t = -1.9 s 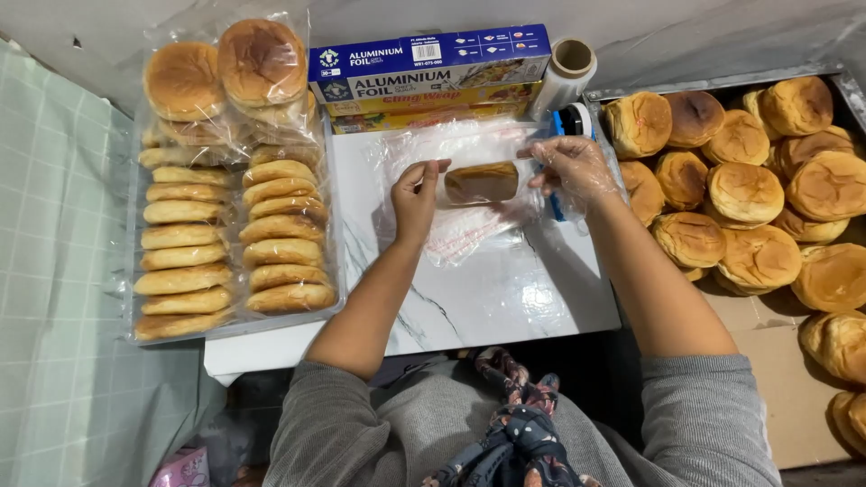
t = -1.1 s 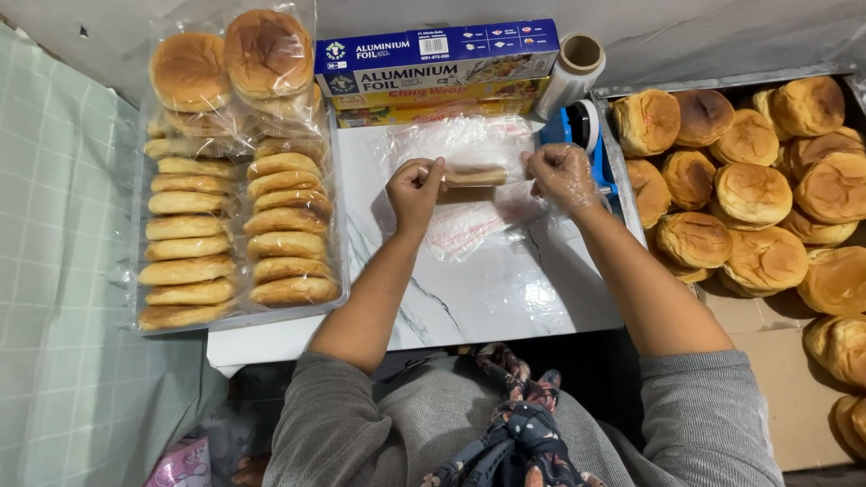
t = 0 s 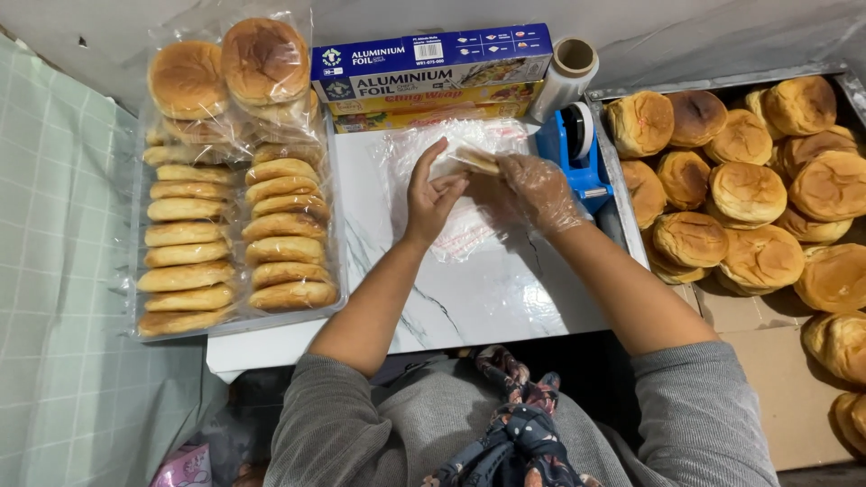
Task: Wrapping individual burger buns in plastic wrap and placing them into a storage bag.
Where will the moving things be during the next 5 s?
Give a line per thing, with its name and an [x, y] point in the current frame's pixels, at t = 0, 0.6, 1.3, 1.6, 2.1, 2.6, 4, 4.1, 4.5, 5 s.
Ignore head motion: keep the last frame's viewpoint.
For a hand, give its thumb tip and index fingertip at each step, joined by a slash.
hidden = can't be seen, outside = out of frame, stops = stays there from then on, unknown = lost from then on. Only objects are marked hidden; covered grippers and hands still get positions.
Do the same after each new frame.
bun in clear plastic bag: [476, 160] [469, 176] [435, 163] [462, 170] [187, 68] [176, 55] [176, 64] stops
left hand: [461, 178]/[442, 142] [470, 185]/[465, 174] [431, 160]/[427, 157] [458, 174]/[455, 164] [169, 59]/[143, 34] [168, 46]/[147, 26] [483, 205]/[495, 198] [475, 203]/[485, 196] [473, 201]/[476, 199] [483, 220]/[481, 196]
right hand: [502, 173]/[501, 162] [479, 188]/[480, 181] [494, 197]/[495, 186] [484, 213]/[494, 190] [483, 202]/[504, 206] [498, 230]/[497, 185] [497, 217]/[489, 193] [499, 217]/[494, 191] [501, 215]/[499, 200] [500, 183]/[504, 190]

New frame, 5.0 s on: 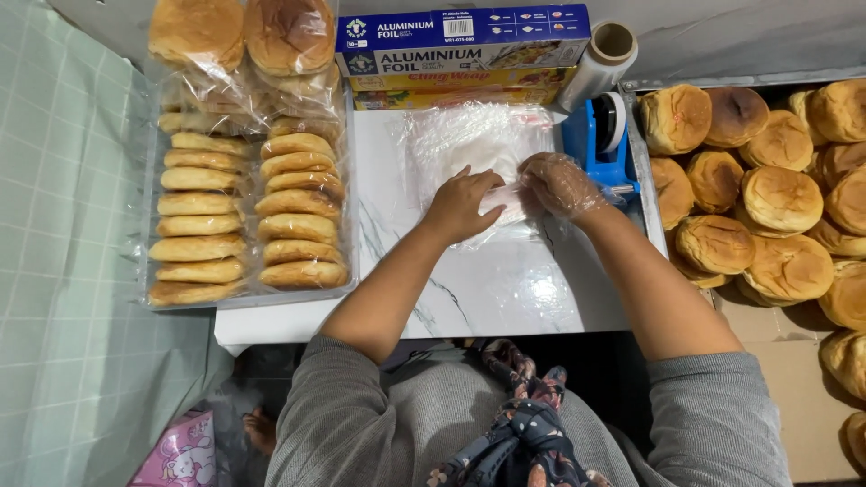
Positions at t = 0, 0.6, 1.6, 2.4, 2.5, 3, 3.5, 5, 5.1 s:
clear plastic bag: [484, 169] [492, 173] [503, 184] [506, 147] [511, 151] [505, 142] [515, 141] [506, 190] [510, 202]
left hand: [501, 212]/[501, 187] [482, 184]/[492, 178] [475, 167]/[490, 158] [520, 206]/[538, 195] [520, 212]/[541, 197] [518, 196]/[541, 178] [520, 208]/[534, 171] [486, 170]/[467, 126] [480, 168]/[480, 136]
right hand: [522, 174]/[524, 181] [523, 168]/[521, 167] [520, 192]/[516, 190] [526, 167]/[518, 122] [521, 164]/[522, 118] [525, 166]/[520, 122] [538, 154]/[555, 106] [530, 158]/[501, 134] [515, 181]/[490, 145]

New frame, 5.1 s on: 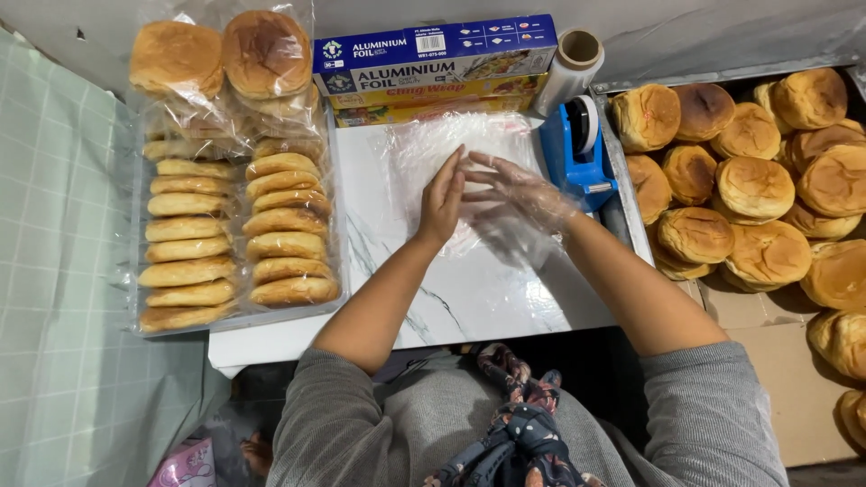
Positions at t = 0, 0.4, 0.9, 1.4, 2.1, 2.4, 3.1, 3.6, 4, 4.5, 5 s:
golden burger bun: [755, 188] [755, 188] [755, 188] [755, 188] [755, 188] [753, 188] [749, 188] [752, 193] [751, 169] [554, 147] [498, 158]
clear plastic bag: [492, 207] [496, 211] [494, 207] [493, 217] [473, 174] [467, 170] [471, 168] [469, 169] [468, 168] [468, 168] [478, 180]
left hand: [461, 176]/[458, 145] [466, 178]/[479, 161] [457, 178]/[469, 155] [455, 176]/[469, 154] [420, 162]/[428, 139] [422, 163]/[428, 143] [420, 161]/[427, 142] [418, 162]/[425, 143] [414, 162]/[421, 142] [408, 161]/[419, 143] [459, 172]/[444, 142]
right hand: [495, 187]/[469, 153] [483, 196]/[463, 164] [489, 201]/[468, 170] [479, 213]/[455, 161] [530, 169]/[518, 116] [688, 115]/[682, 85] [758, 184]/[795, 186] [744, 183]/[797, 174] [748, 161]/[771, 144] [559, 139]/[566, 111] [503, 161]/[505, 140]

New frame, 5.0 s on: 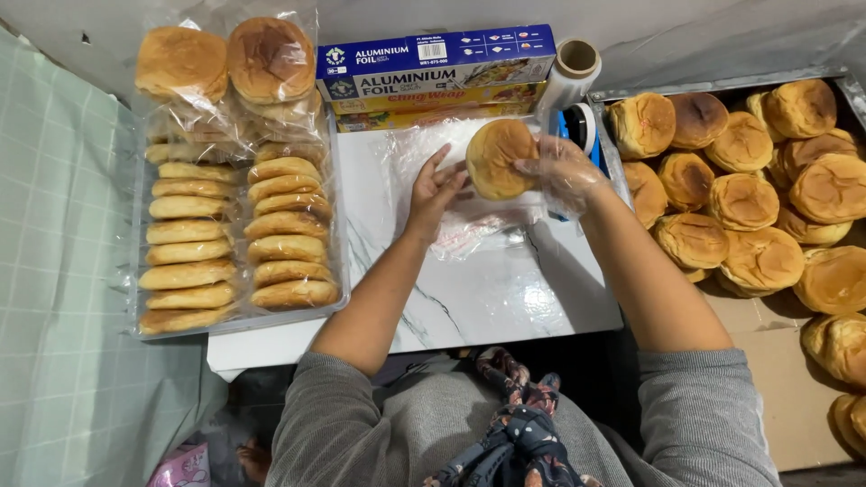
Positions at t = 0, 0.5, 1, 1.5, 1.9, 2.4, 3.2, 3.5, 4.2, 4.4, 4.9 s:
golden burger bun: [502, 160] [485, 178] [478, 184] [474, 188] [457, 171] [458, 164] [487, 194] [480, 200] [466, 161] [467, 172] [473, 173]
clear plastic bag: [480, 183] [493, 182] [490, 186] [491, 184] [471, 155] [467, 147] [487, 190] [483, 189] [471, 158] [472, 168] [476, 172]
left hand: [462, 175]/[447, 145] [487, 203]/[463, 147] [484, 213]/[466, 161] [471, 190]/[468, 165] [419, 163]/[444, 157] [424, 161]/[440, 149] [438, 162]/[461, 158] [432, 161]/[458, 160] [427, 159]/[439, 154] [438, 162]/[447, 168] [441, 169]/[441, 187]
right hand: [506, 163]/[508, 143] [507, 185]/[506, 162] [501, 195]/[503, 166] [501, 193]/[504, 165] [526, 168]/[526, 154] [520, 151]/[512, 139] [506, 183]/[509, 156] [518, 155]/[520, 155] [517, 147]/[518, 145] [519, 147]/[521, 153] [520, 161]/[523, 146]

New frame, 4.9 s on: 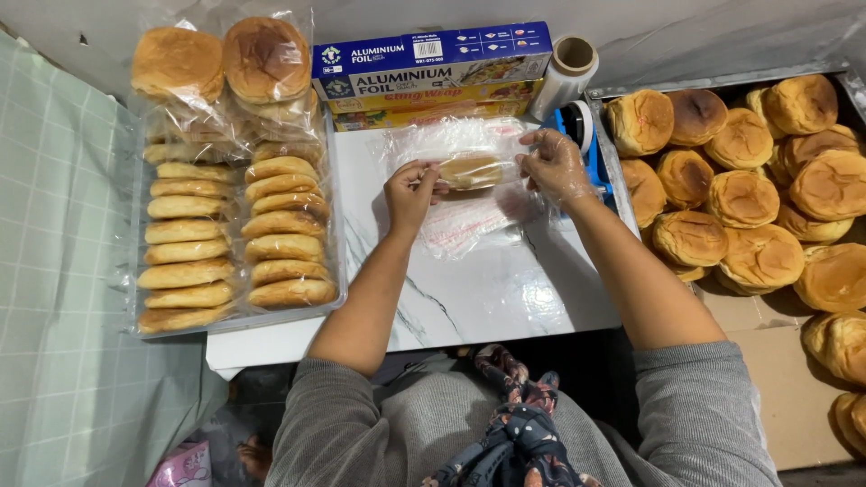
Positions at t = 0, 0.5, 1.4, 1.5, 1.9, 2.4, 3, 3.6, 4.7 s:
golden burger bun: [471, 172] [474, 172] [473, 165] [474, 160] [467, 185] [474, 205] [482, 223] [461, 181] [431, 162]
clear plastic bag: [474, 170] [474, 173] [473, 166] [474, 161] [467, 185] [477, 202] [482, 220] [461, 178] [430, 156]
left hand: [438, 168]/[439, 186] [439, 183]/[440, 191] [452, 173]/[454, 191] [449, 170]/[451, 157] [471, 191]/[463, 166] [478, 201]/[478, 187] [487, 224]/[491, 186] [460, 182]/[447, 154] [424, 163]/[419, 150]
right hand: [518, 160]/[521, 144] [523, 178]/[516, 172] [490, 182]/[481, 167] [497, 171]/[490, 158] [482, 191]/[479, 176] [502, 166]/[506, 140] [493, 186]/[493, 178] [515, 148]/[521, 131] [490, 203]/[487, 184]

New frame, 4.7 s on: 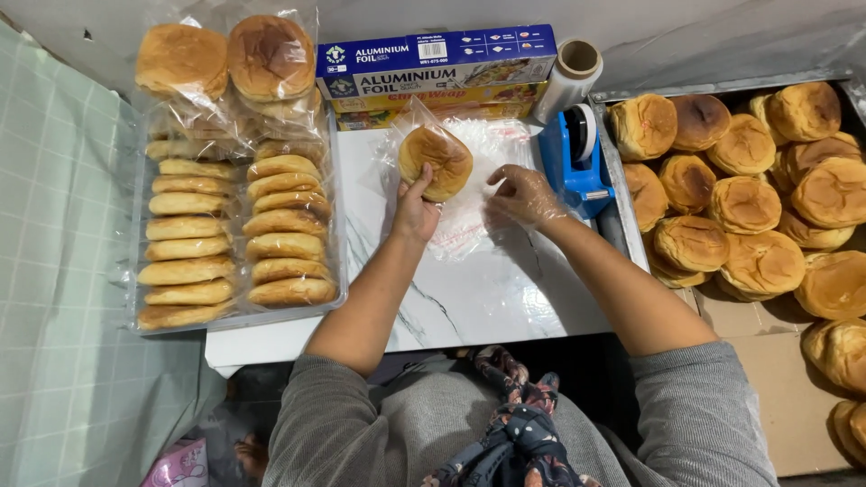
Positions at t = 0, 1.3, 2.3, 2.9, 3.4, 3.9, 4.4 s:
golden burger bun: [434, 162] [151, 205] [183, 190] [162, 203] [174, 175] [185, 167] [193, 173]
clear plastic bag: [433, 157] [151, 205] [183, 190] [162, 203] [174, 175] [185, 167] [193, 173]
left hand: [428, 163]/[422, 150] [146, 192]/[123, 172] [183, 172]/[146, 142] [148, 179]/[134, 178] [141, 181]/[149, 175] [184, 179]/[107, 175] [194, 177]/[123, 146]
right hand: [493, 204]/[490, 185] [499, 202]/[510, 203] [502, 198]/[507, 196] [499, 194]/[508, 195] [498, 196]/[506, 193] [496, 193]/[508, 196] [497, 199]/[508, 202]

